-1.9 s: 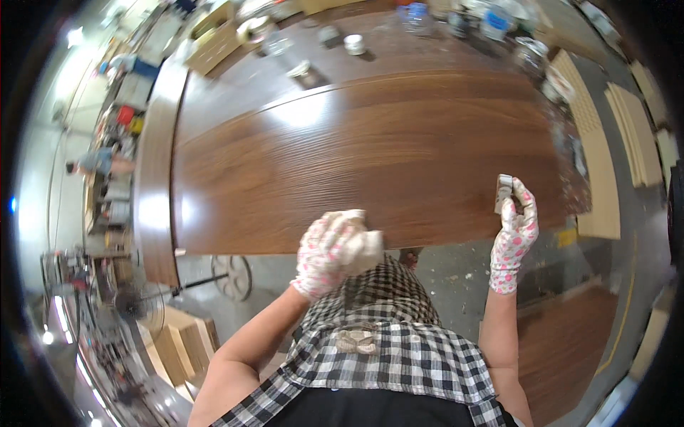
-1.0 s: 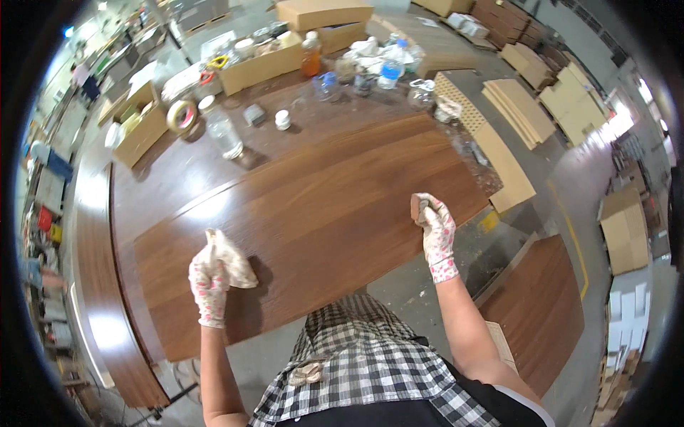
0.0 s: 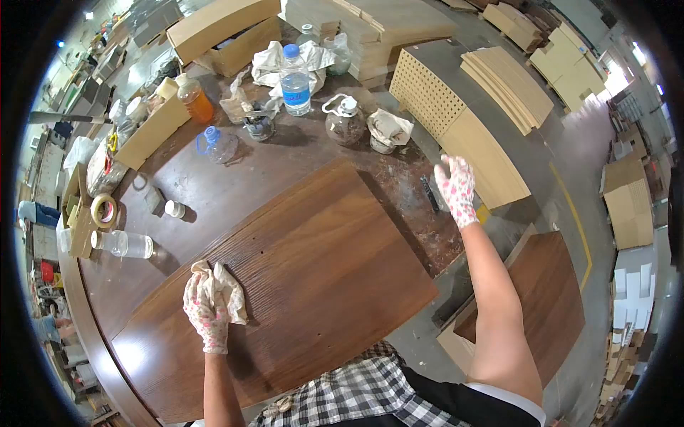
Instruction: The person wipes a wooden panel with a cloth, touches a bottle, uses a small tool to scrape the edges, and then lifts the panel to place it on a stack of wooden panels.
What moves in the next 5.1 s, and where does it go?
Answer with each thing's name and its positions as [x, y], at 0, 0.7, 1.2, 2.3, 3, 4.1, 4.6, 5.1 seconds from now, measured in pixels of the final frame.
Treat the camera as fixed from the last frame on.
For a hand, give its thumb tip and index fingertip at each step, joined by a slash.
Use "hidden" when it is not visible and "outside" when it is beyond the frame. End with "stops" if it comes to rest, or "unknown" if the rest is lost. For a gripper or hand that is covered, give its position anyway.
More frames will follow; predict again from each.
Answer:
stained white cloth: [227, 290] [231, 289] [238, 287] [192, 300] [192, 303] [180, 308] [174, 306] [169, 305]
thin metal scraper blade: [430, 194] [437, 189] [456, 185] [303, 273] [370, 249] [289, 317] [329, 340] hidden
left hand: [215, 293]/[205, 279] [218, 291]/[209, 274] [222, 289]/[213, 275] [184, 302]/[173, 290] [181, 306]/[172, 294] [168, 310]/[160, 300] [164, 307]/[156, 296] [159, 306]/[152, 295]
right hand: [434, 167]/[440, 156] [441, 194]/[444, 186] [459, 183]/[463, 185] [336, 272]/[338, 281] [384, 241]/[385, 238] [323, 291]/[324, 292] [365, 318]/[366, 318] [317, 352]/[316, 349]

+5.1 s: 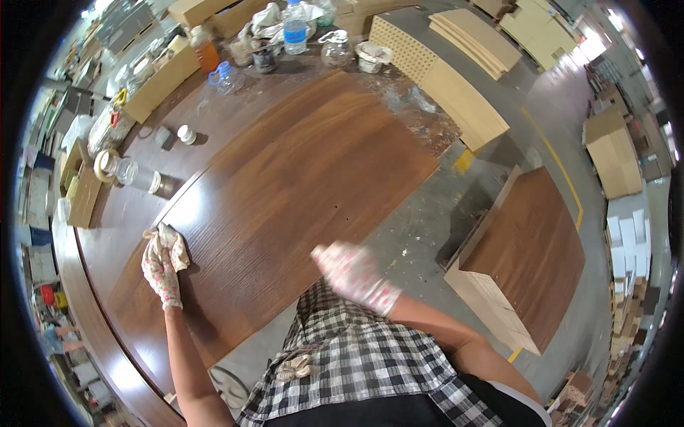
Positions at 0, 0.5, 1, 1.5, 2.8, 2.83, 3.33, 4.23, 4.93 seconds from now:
stained white cloth: [172, 247] [177, 238] [168, 279] [147, 364] [191, 354] [191, 354] [241, 383] [254, 380] [254, 372]
thin metal scraper blade: hidden hidden hidden hidden [179, 216] [172, 222] [143, 299] hidden [174, 342]
left hand: [162, 248]/[154, 238] [166, 244]/[156, 236] [147, 290]/[140, 275] [154, 382]/[141, 381] [194, 371]/[181, 363] [196, 371]/[182, 363] [231, 395]/[233, 393] [238, 381]/[246, 382] [237, 376]/[244, 381]
right hand: [335, 251]/[333, 249] [266, 280]/[268, 283] [221, 308]/[221, 306] [208, 355]/[206, 355] [182, 229]/[181, 222] [178, 234]/[176, 227] [158, 310]/[152, 307] [190, 353]/[186, 352] [187, 350]/[180, 347]

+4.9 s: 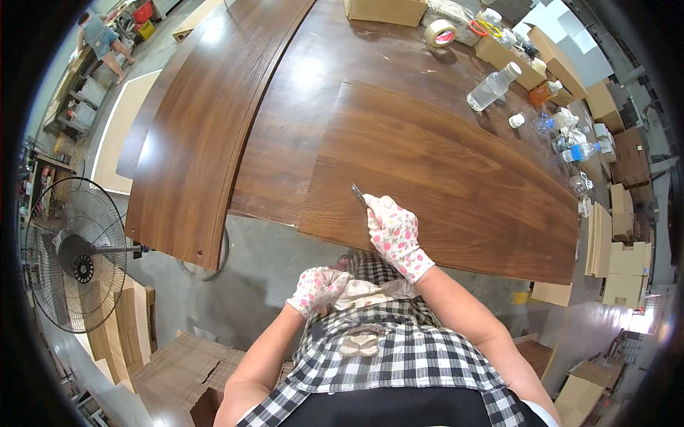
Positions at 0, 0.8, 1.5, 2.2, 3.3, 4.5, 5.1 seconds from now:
stained white cloth: [371, 292] [372, 288] [401, 296] [495, 302] [505, 269] [266, 178] [252, 171]
thin metal scraper blade: [359, 195] [500, 218] [480, 235] [566, 279] hidden hidden hidden
brown wooden panel: [449, 184] [449, 184] [449, 184] [449, 184] [449, 184] [464, 192] [458, 188]
left hand: [344, 279]/[337, 289] [342, 273]/[328, 285] [386, 277]/[387, 280] [488, 281]/[486, 282] [485, 274]/[500, 253] [278, 218]/[259, 190] [269, 214]/[246, 199]
right hand: [364, 217]/[357, 205] [486, 225]/[484, 222] [483, 254]/[482, 252] [563, 282]/[563, 281] [561, 291]/[563, 286] [559, 275]/[559, 272] [556, 280]/[557, 275]

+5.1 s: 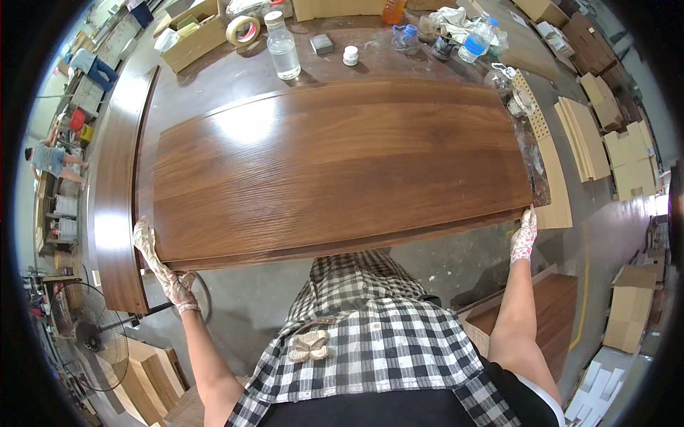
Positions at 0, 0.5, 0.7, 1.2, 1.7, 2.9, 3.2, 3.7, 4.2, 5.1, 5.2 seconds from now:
stained white cloth: [145, 239] [145, 240] [144, 240] [142, 240] [146, 232] [148, 250] [147, 160] [368, 142] [360, 140] [353, 143] [351, 146]
brown wooden panel: [342, 160] [343, 153] [343, 157] [342, 149] [350, 143] [341, 169] [351, 163] stops
brown wooden panel: [353, 243] [349, 234] [351, 235] [356, 225] [358, 222] [349, 250] [362, 241] [380, 236] stops
brown wooden panel: hidden [350, 244] [353, 245] [355, 235] [357, 232] [352, 260] [364, 251] [384, 246] stops
brown wooden panel: hidden hidden hidden [357, 244] [358, 242] [354, 267] [367, 260] [386, 256] stops
left hand: [165, 265]/[154, 258] [162, 264]/[153, 257] [166, 266]/[157, 260] [161, 255]/[152, 249] [161, 254]/[160, 253] [151, 274]/[141, 263] [158, 201]/[158, 191] [328, 171]/[332, 147] [323, 170]/[329, 146] [322, 174]/[322, 148] [322, 177]/[321, 151]
right hand: [526, 209]/[527, 202] [519, 209]/[524, 201] [517, 212]/[526, 203] [509, 205]/[520, 199] [519, 210]/[517, 208] [522, 195]/[526, 192] [520, 199]/[533, 198] [481, 289]/[487, 285] [499, 219]/[516, 210] [532, 182]/[534, 177] [534, 148]/[538, 142]

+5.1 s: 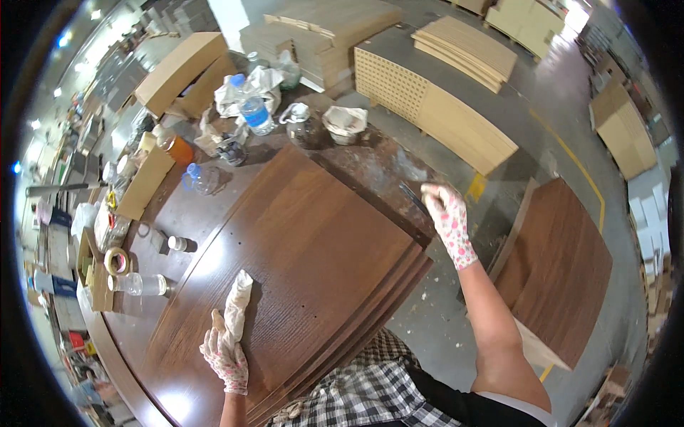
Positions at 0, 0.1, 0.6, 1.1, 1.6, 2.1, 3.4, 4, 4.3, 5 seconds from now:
stained white cloth: [237, 304] [237, 308] [240, 301] [246, 293] [242, 294] [239, 295] [183, 373] [178, 382] [178, 380] [181, 373]
small sanding block: hidden hidden [366, 182] [354, 334] [441, 233] [396, 285] [252, 416] outside outside [235, 407]
left hand: [235, 345]/[218, 332] [237, 348]/[219, 335] [237, 346]/[221, 332] [241, 332]/[227, 318] [232, 335]/[220, 322] [230, 337]/[219, 325] [182, 393]/[172, 384] stops
right hand: [421, 199]/[419, 190] [396, 161]/[395, 148] [371, 194]/[370, 165] [357, 341]/[353, 327] [433, 236]/[438, 226] [388, 300]/[390, 285] [261, 421]/[247, 417] outside outside [244, 412]/[233, 406]

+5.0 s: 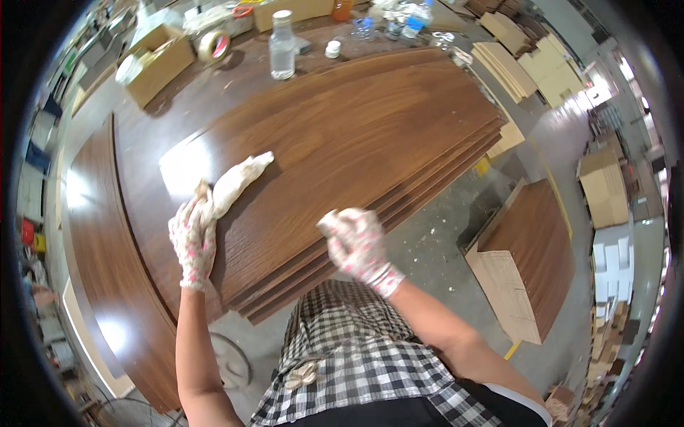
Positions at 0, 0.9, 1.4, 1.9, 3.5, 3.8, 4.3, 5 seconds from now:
stained white cloth: [237, 180] [330, 140] [316, 145] [336, 137] [336, 136] [330, 151] [241, 186] [243, 179]
small sanding block: [330, 223] [417, 167] [507, 127] [499, 140] [428, 185] [408, 205] [256, 303] [291, 294]
left hand: [208, 221]/[201, 202] [298, 163]/[297, 147] [294, 165]/[293, 146] [326, 147]/[310, 130] [300, 160]/[302, 143] [287, 174]/[287, 157] [212, 216]/[204, 200] [222, 214]/[212, 196]
right hand: [339, 234]/[333, 218] [418, 175]/[423, 157] [504, 126]/[510, 128] [494, 144]/[502, 138] [426, 192]/[438, 174] [399, 218]/[405, 201] [270, 313]/[254, 303] [305, 305]/[283, 304]

